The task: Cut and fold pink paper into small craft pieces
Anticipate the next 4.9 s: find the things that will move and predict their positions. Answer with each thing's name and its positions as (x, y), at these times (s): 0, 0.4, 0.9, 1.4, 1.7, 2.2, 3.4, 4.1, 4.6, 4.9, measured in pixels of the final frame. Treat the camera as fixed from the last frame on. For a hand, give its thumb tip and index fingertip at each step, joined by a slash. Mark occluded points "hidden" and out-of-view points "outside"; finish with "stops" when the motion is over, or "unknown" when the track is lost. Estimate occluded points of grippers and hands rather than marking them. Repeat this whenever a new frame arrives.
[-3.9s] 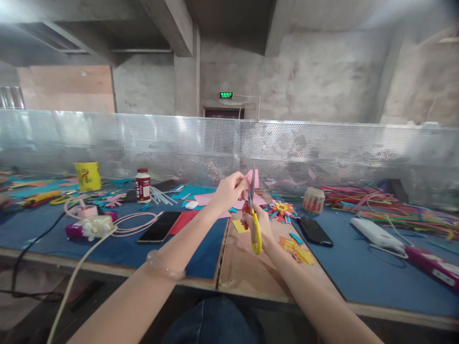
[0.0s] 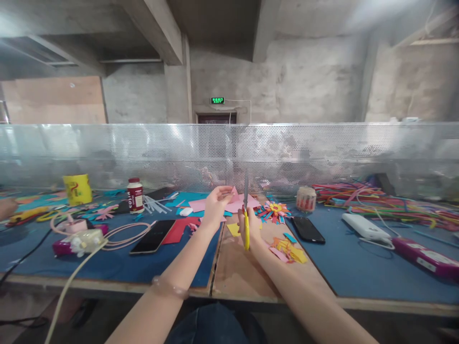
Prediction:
yellow-handled scissors: (246, 210) (245, 210) (245, 210) (239, 218) (240, 218) (241, 217) hidden (242, 215) (243, 215) (251, 211)
small folded pink paper: (231, 193) (233, 188) (231, 188) (230, 179) (231, 181) (234, 182) (235, 184) (235, 185) (237, 185) (230, 187)
left hand: (234, 193)/(231, 189) (233, 190)/(234, 187) (231, 191)/(234, 187) (233, 186)/(231, 178) (234, 188)/(234, 179) (238, 191)/(240, 184) (238, 193)/(242, 186) (238, 194)/(243, 187) (239, 194)/(243, 187) (232, 192)/(234, 188)
right hand: (239, 211)/(240, 214) (239, 212)/(240, 215) (238, 213)/(239, 215) (232, 220)/(230, 220) stops

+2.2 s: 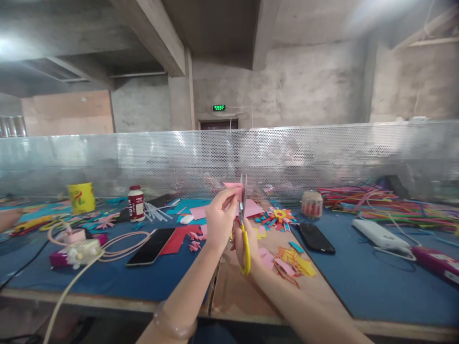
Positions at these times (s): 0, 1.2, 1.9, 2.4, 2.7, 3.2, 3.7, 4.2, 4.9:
yellow-handled scissors: (243, 225) hidden (244, 223) (245, 223) (254, 219) (247, 221) (248, 234) (245, 245) (245, 245)
small folded pink paper: (234, 188) (235, 190) (235, 191) (237, 191) (230, 193) (221, 204) (230, 210) (234, 212) (234, 213)
left hand: (238, 198)/(241, 190) (238, 200)/(243, 193) (239, 200)/(243, 193) (240, 201)/(244, 194) (232, 198)/(234, 194) (225, 207)/(223, 202) (231, 217)/(231, 207) (231, 220)/(235, 209) (232, 219)/(233, 211)

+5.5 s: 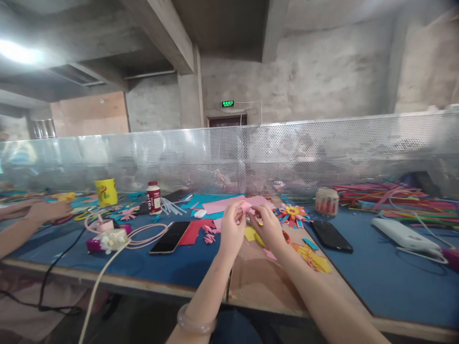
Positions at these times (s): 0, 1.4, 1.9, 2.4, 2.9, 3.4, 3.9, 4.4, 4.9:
left hand: (245, 213)/(244, 201) (245, 212)/(235, 196) (245, 213)/(235, 196) (243, 212)/(234, 197) (246, 215)/(246, 209) stops
right hand: (251, 214)/(251, 209) (251, 215)/(247, 216) (251, 215)/(248, 217) (252, 216)/(247, 211) (251, 214)/(248, 209) (252, 214)/(247, 211) (253, 214)/(252, 219) (257, 213)/(254, 210) (253, 215)/(249, 217)

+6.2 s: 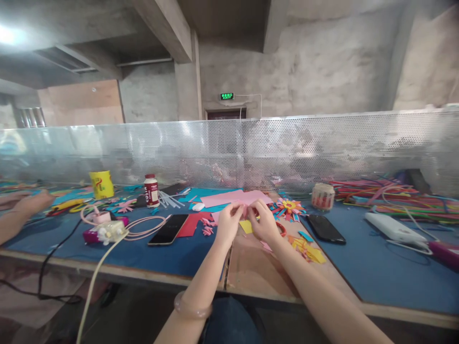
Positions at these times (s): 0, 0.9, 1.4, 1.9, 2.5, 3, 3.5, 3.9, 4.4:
left hand: (245, 205)/(245, 205) (243, 210)/(246, 213) (242, 211)/(242, 218) (240, 213)/(242, 218) (244, 210)/(243, 213) (238, 205)/(243, 211) (246, 208)/(247, 209) stops

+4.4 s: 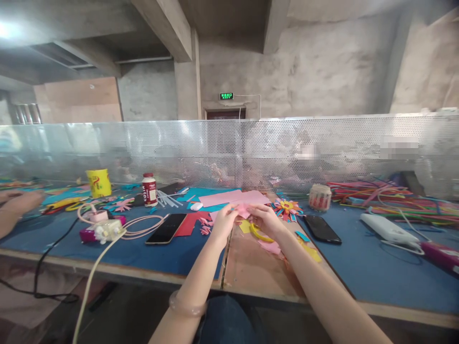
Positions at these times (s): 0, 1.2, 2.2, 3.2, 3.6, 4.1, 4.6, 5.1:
left hand: (241, 210)/(243, 206) (242, 214)/(241, 213) (238, 212)/(238, 212) (237, 210)/(237, 211) (246, 216)/(239, 214) (246, 223)/(238, 211) stops
right hand: (249, 211)/(247, 208) (245, 216)/(244, 215) (243, 218)/(243, 216) (244, 214)/(243, 219) (244, 214)/(244, 218) (241, 218)/(242, 222) stops

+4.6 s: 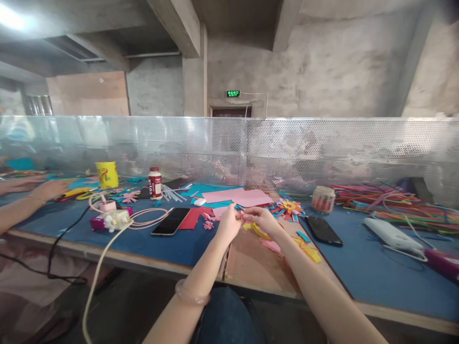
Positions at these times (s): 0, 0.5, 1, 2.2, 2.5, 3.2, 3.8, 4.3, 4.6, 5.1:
small folded pink paper: (242, 215) (244, 217) (248, 218) (245, 213) (245, 212) (249, 207) stops
left hand: (246, 219)/(240, 204) (246, 220)/(245, 212) (247, 222)/(246, 208) (247, 211)/(240, 204) (246, 211)/(241, 206) (251, 209)/(251, 209) (246, 206)/(245, 208) (244, 208)/(246, 206) (244, 207)/(248, 203) (248, 208)/(247, 206)
right hand: (244, 216)/(243, 216) (244, 216)/(244, 217) (248, 209)/(250, 218) (248, 214)/(247, 217) (247, 213)/(244, 216) (251, 212)/(249, 208) (251, 208)/(253, 215) (251, 209)/(251, 210) (254, 208)/(253, 206) (256, 208)/(249, 206)

